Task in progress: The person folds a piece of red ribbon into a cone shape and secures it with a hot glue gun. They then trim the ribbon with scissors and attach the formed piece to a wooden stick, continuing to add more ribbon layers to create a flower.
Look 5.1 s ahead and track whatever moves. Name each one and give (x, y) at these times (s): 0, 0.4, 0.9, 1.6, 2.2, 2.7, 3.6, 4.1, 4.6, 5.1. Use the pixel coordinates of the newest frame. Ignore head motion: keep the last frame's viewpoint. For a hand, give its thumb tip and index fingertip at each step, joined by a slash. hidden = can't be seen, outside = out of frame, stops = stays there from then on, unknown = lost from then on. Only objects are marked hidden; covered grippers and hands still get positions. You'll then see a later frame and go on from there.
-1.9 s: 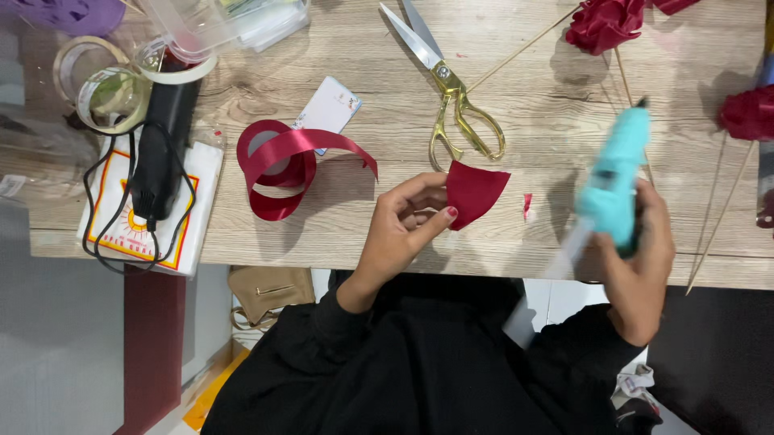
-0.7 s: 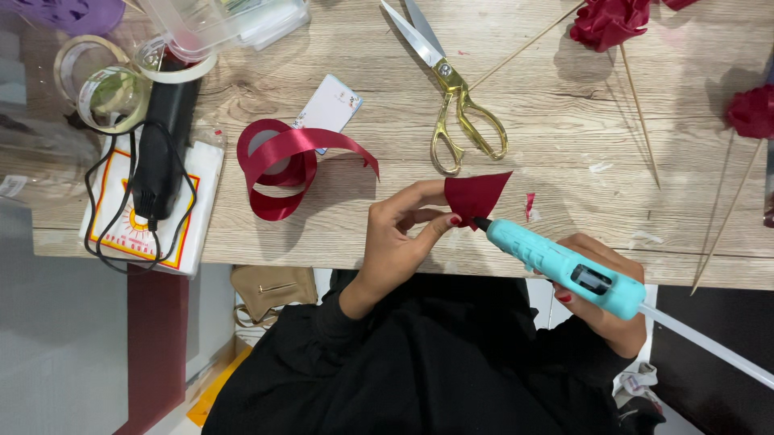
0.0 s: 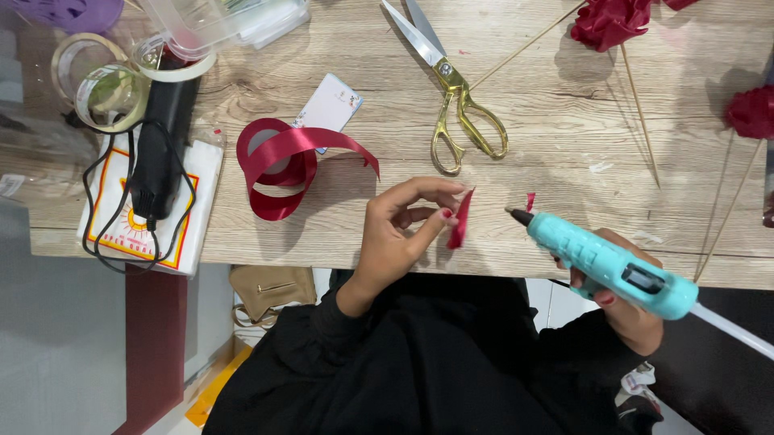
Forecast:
turquoise hot glue gun: (611, 266) (592, 180) (578, 174) (578, 174) (578, 174) (578, 174) (578, 174) (578, 174) (577, 172) (537, 256)
small folded red ribbon piece: (461, 219) (452, 208) (447, 207) (444, 206) (452, 204) (451, 205) (443, 209) (444, 216) (447, 210) (440, 205)
left hand: (451, 207)/(458, 189) (388, 214)/(440, 193) (428, 218)/(428, 221) (430, 230)/(428, 225) (434, 231)/(433, 228) (424, 263)/(428, 238) (417, 269)/(431, 239) (421, 214)/(429, 195) (424, 226)/(426, 229) (420, 221)/(422, 221)
right hand: (606, 296)/(578, 250) (594, 223)/(610, 175) (487, 258)/(478, 246) (454, 243)/(445, 235) (453, 248)/(442, 237) (457, 251)/(443, 240) (478, 242)/(466, 232) (462, 214)/(466, 181) (559, 216)/(616, 170) (529, 270)/(528, 243)

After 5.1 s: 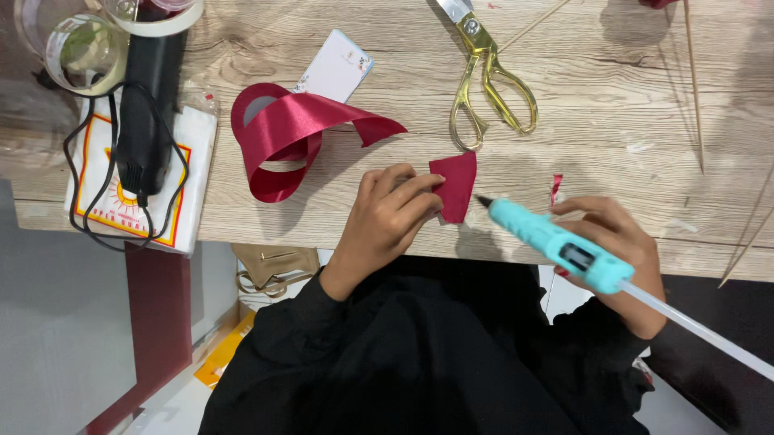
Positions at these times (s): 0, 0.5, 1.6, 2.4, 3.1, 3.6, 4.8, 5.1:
turquoise hot glue gun: (559, 245) (536, 243) (582, 183) stops
left hand: (432, 204)/(435, 204) (433, 205)/(435, 202) (421, 203)/(440, 200) (455, 200)/(456, 197) (455, 212)/(451, 203) (445, 219)/(452, 204) (427, 224)/(446, 216) (431, 229)/(452, 203)
right hand: (549, 259)/(549, 230) (532, 261)/(538, 242) (579, 224)/(630, 158) (498, 215)/(476, 186) (492, 234)/(472, 216) (487, 232)/(469, 222) (519, 207)/(517, 201) (591, 229)/(642, 163)

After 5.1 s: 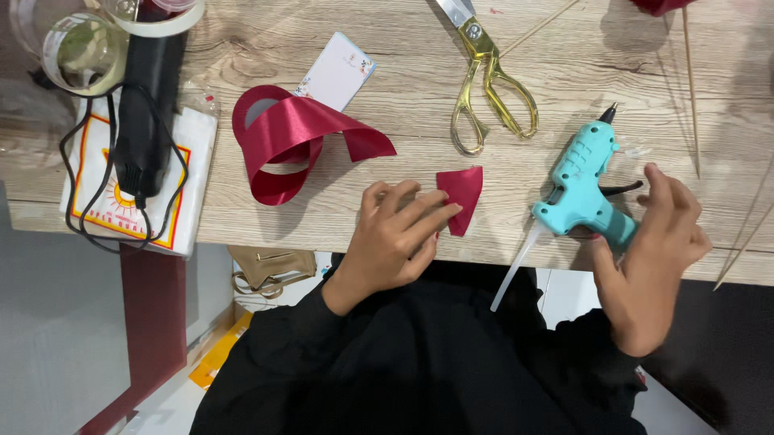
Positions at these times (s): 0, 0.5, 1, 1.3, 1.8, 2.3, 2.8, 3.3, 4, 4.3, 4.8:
turquoise hot glue gun: (582, 187) (596, 227) (541, 221) (541, 219) (601, 167) (606, 163) stops
left hand: (433, 232)/(455, 206) (435, 233)/(455, 206) (436, 229)/(457, 208) (435, 230)/(458, 207) (438, 214)/(453, 198) (443, 221)/(458, 197) (442, 220)/(456, 199) (444, 221)/(458, 198) stops
right hand: (594, 234)/(645, 169) (572, 244)/(583, 209) (530, 238)/(544, 243) (528, 234)/(543, 239) (575, 196)/(622, 161) (488, 182)/(491, 159) (478, 186)/(480, 159) (478, 187)/(477, 183) (479, 198)/(467, 182) (483, 195)/(480, 185) (479, 197)/(470, 178)

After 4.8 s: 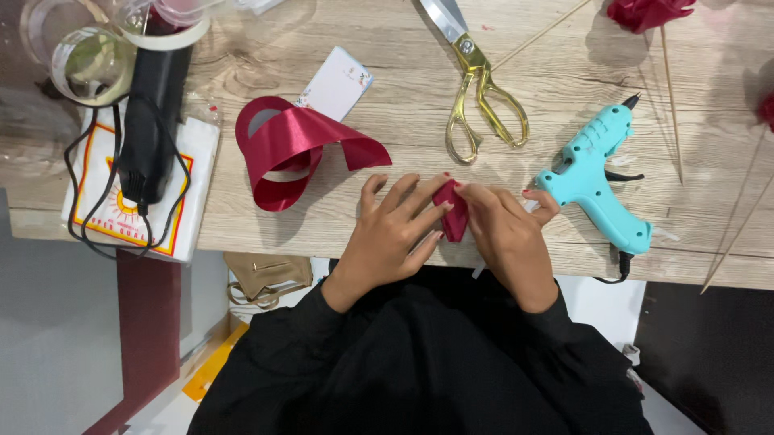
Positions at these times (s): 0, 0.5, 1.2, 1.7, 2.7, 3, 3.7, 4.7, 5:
turquoise hot glue gun: (590, 170) (590, 170) (635, 198) (520, 219) (587, 194) (586, 184) stops
small folded red ribbon piece: (452, 210) (446, 206) (443, 208) (443, 209) (445, 210) (446, 211) (445, 216) (431, 216) (429, 214)
left hand: (442, 232)/(448, 208) (433, 210)/(423, 181) (428, 203)/(433, 177) (431, 203)/(432, 185) (432, 202)/(438, 175) (430, 201)/(442, 180) (434, 209)/(447, 185) (425, 207)/(442, 182) (421, 216)/(429, 190)
right hand: (471, 205)/(462, 187) (500, 214)/(503, 206) (622, 251)/(630, 183) (524, 245)/(535, 231) (583, 230)/(590, 205) (589, 234)/(610, 181) (470, 216)/(456, 194) (461, 215)/(446, 194) (453, 215)/(436, 195)

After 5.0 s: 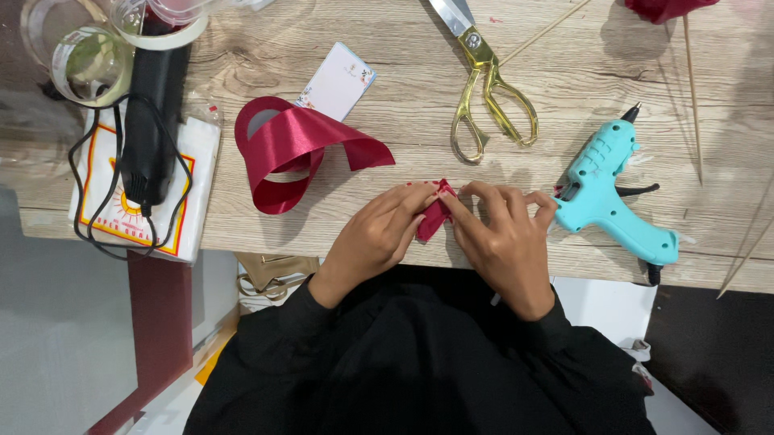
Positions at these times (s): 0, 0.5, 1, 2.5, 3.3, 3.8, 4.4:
turquoise hot glue gun: (597, 185) (597, 185) (597, 185) (597, 185) (597, 185) (597, 185) (663, 199)
small folded red ribbon piece: (434, 214) (437, 212) (438, 211) (435, 215) (436, 211) (442, 212) (449, 193)
left hand: (425, 215)/(434, 189) (425, 218)/(432, 191) (426, 221)/(433, 191) (428, 226)/(434, 193) (430, 199)/(424, 161) (429, 207)/(442, 182) (448, 233)/(436, 182)
right hand: (459, 215)/(441, 194) (465, 218)/(452, 200) (465, 211)/(498, 161) (477, 211)/(521, 152) (480, 207)/(533, 162) (549, 209)/(591, 187) (722, 242)/(632, 185)

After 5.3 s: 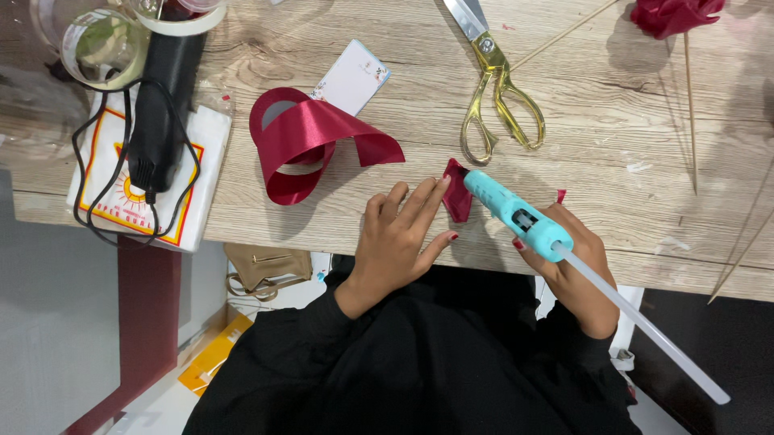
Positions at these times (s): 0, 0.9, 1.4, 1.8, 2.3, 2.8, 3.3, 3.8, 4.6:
turquoise hot glue gun: (520, 217) (564, 232) (530, 209) (532, 210) (532, 210) (575, 217) (578, 185) stops
right hand: (515, 234)/(521, 223) (555, 255)/(573, 255) (531, 229)/(553, 236) (535, 234)/(546, 223) (537, 234)/(547, 224) (561, 241)/(578, 223) (566, 212)/(566, 172) (482, 208)/(460, 184) (489, 205)/(498, 137)

